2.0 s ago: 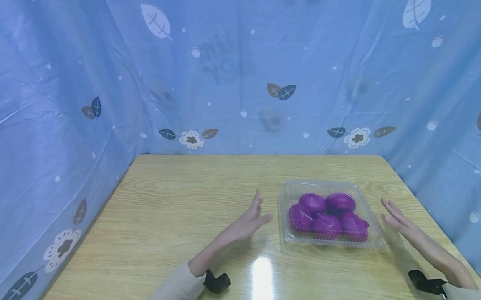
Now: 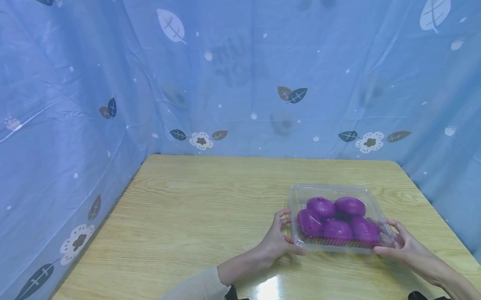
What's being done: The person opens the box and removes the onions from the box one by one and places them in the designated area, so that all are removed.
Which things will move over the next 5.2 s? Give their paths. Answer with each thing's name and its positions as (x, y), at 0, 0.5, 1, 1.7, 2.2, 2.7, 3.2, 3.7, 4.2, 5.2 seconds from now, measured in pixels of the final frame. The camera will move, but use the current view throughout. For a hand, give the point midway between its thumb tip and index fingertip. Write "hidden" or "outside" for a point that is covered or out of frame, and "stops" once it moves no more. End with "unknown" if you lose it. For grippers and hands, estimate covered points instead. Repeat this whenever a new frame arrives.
clear plastic clamshell box: (338, 217) (338, 216) (338, 216) (337, 215) (337, 215) (339, 213) (342, 210) (347, 208) (356, 216) (355, 214)
left hand: (299, 231) (301, 235) (301, 237) (301, 237) (302, 240) (295, 213) (300, 183) (304, 155) (308, 169) (308, 174)

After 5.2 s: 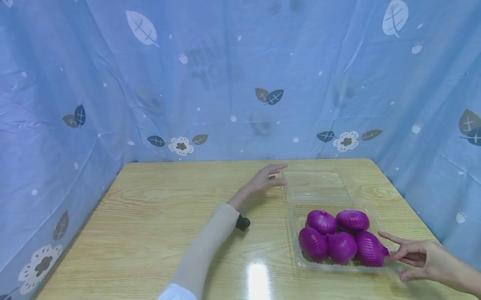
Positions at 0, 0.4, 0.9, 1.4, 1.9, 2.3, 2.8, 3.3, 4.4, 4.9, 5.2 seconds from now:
purple onion: (313, 243) (313, 243) (313, 243) (313, 243) (316, 247) (315, 247) (316, 247) (316, 248) (295, 215) (268, 195) (261, 186)
left hand: (289, 175) (303, 203) (321, 226) (324, 238) (321, 252) (327, 254) (328, 255) (325, 258) (303, 220) (275, 198) (268, 188)

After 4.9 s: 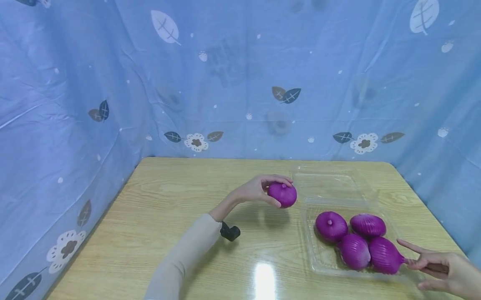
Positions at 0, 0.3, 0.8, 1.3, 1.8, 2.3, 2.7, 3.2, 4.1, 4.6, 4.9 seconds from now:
purple onion: (282, 194) (275, 185) (268, 174) (269, 171) (268, 173) stops
left hand: (288, 198) (281, 187) (275, 174) (277, 171) (274, 171) (271, 172) (269, 172) (268, 172) (263, 169) (278, 187) (287, 202)

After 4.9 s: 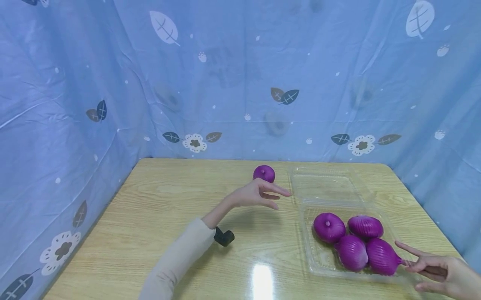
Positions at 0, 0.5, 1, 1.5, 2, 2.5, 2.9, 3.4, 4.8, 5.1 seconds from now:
purple onion: (329, 227) (329, 227) (329, 227) (331, 228) (331, 230) (322, 219) (314, 214) stops
left hand: (285, 203) (311, 217) (334, 220) (337, 231) (338, 236) (330, 222) (324, 219) (323, 220) (330, 224) (326, 223)

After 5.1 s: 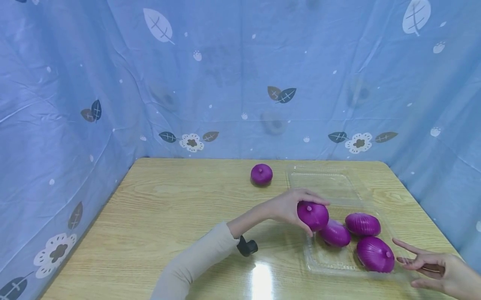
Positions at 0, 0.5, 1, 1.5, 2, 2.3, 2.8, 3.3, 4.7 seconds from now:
purple onion: (313, 215) (298, 213) (272, 219) (264, 210) (251, 198) (245, 191) (238, 178) (236, 174) (235, 173)
left hand: (323, 222) (306, 218) (281, 225) (272, 215) (258, 200) (252, 192) (244, 179) (242, 174) (237, 173)

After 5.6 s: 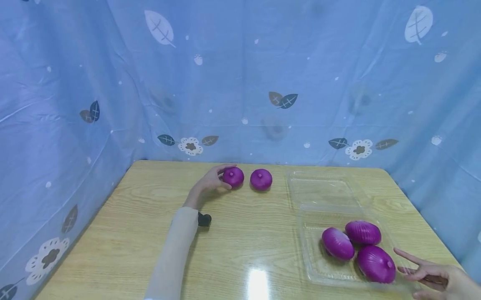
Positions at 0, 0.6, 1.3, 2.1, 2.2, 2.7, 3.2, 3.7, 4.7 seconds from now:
left hand: (234, 177) (227, 175) (218, 180) (234, 190) (236, 191) (255, 201) (286, 222) (321, 230) (345, 248)

